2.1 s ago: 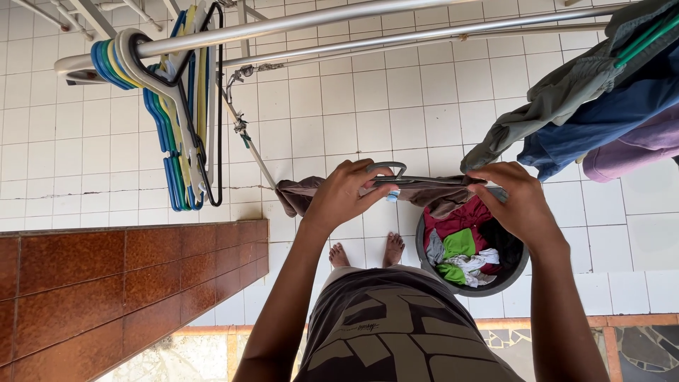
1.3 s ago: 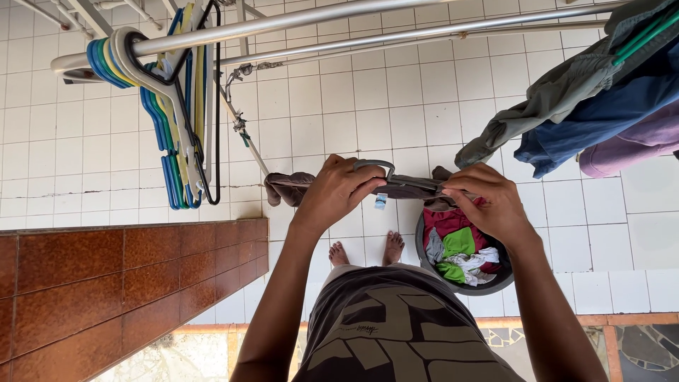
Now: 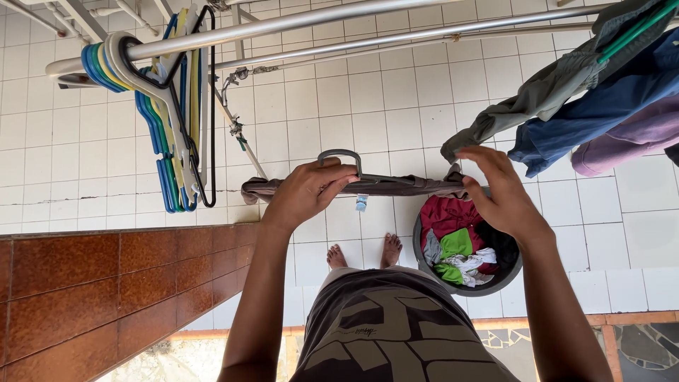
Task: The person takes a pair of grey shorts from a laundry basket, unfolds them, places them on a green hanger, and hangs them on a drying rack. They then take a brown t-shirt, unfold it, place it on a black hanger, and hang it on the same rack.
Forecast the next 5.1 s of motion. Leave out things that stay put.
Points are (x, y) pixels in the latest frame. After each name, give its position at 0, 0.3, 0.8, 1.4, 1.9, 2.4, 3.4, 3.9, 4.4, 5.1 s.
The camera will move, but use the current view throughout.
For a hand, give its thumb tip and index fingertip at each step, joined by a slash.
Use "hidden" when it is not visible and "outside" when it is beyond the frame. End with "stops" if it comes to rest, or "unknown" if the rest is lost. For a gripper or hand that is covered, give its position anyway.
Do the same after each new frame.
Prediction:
brown garment: (371, 188) (378, 198) (369, 193) (412, 174) (428, 201) (481, 237) outside outside outside outside
dark grey plastic hanger: (361, 177) (371, 178) (401, 164) (467, 160) (482, 169) (521, 246) outside outside outside outside
left hand: (349, 179)/(363, 177) (361, 178)/(369, 178) (347, 184)/(349, 158) (313, 165)/(310, 159) (352, 162)/(361, 158) (469, 225)/(479, 222) outside outside outside outside
right hand: (471, 178)/(457, 157) (432, 191)/(424, 187) (441, 170)/(429, 167) (501, 174)/(494, 163) (517, 187)/(511, 174) (543, 270)/(538, 254) outside outside outside outside

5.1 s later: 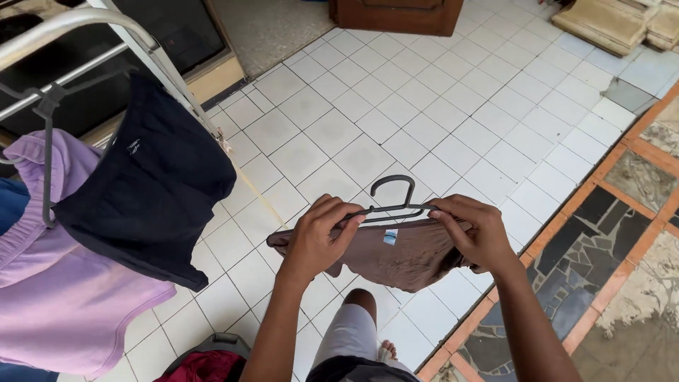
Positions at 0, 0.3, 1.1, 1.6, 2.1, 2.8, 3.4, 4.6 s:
brown garment: (390, 255) (361, 120) outside outside outside outside outside outside
dark grey plastic hanger: (401, 208) (364, 69) outside outside outside outside outside outside
left hand: (360, 217)/(363, 213) (332, 103)/(337, 98) outside outside outside outside outside outside
right hand: (436, 212)/(426, 202) (397, 89)/(386, 85) outside outside outside outside outside outside

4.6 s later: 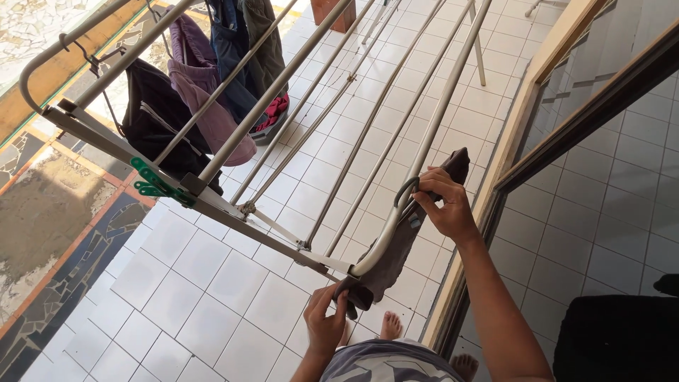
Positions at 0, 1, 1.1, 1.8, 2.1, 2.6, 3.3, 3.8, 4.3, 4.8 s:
brown garment: (401, 242) (411, 238) (412, 244) (383, 249) (403, 255) (401, 249) (349, 300) (248, 344) hidden hidden
dark grey plastic hanger: (412, 202) (408, 221) (407, 221) (403, 229) (406, 228) (400, 228) (371, 262) hidden hidden hidden
left hand: (343, 291)/(344, 284) (335, 290)/(337, 279) (335, 290)/(337, 284) (330, 294)/(328, 298) (331, 293)/(331, 293) (326, 287)/(331, 282) (223, 372)/(229, 369) outside (13, 316)/(32, 311) outside
right hand: (412, 193)/(413, 194) (407, 225)/(410, 218) (403, 219)/(406, 219) (398, 243)/(398, 240) (398, 235)/(397, 235) (399, 231)/(397, 211) (261, 368)/(264, 355) (127, 377)/(127, 364) (39, 285)/(39, 285) (6, 180)/(12, 180)

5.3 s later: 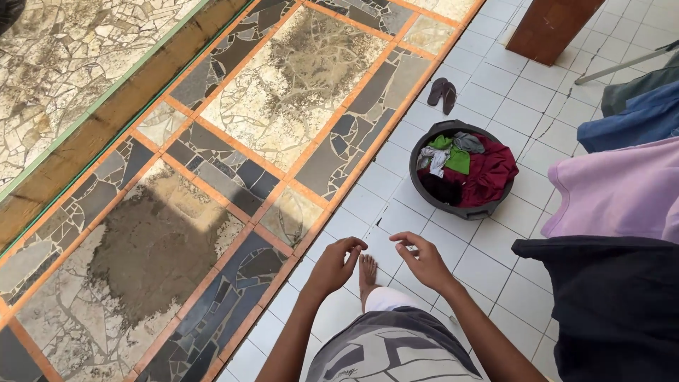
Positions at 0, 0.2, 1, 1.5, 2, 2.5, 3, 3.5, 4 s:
left hand: (359, 249)/(366, 248) (349, 183)/(355, 187) (390, 53)/(394, 62) outside/(448, 3) outside outside outside outside outside
right hand: (398, 245)/(390, 239) (393, 182)/(388, 179) (412, 70)/(409, 69) outside outside outside outside outside outside

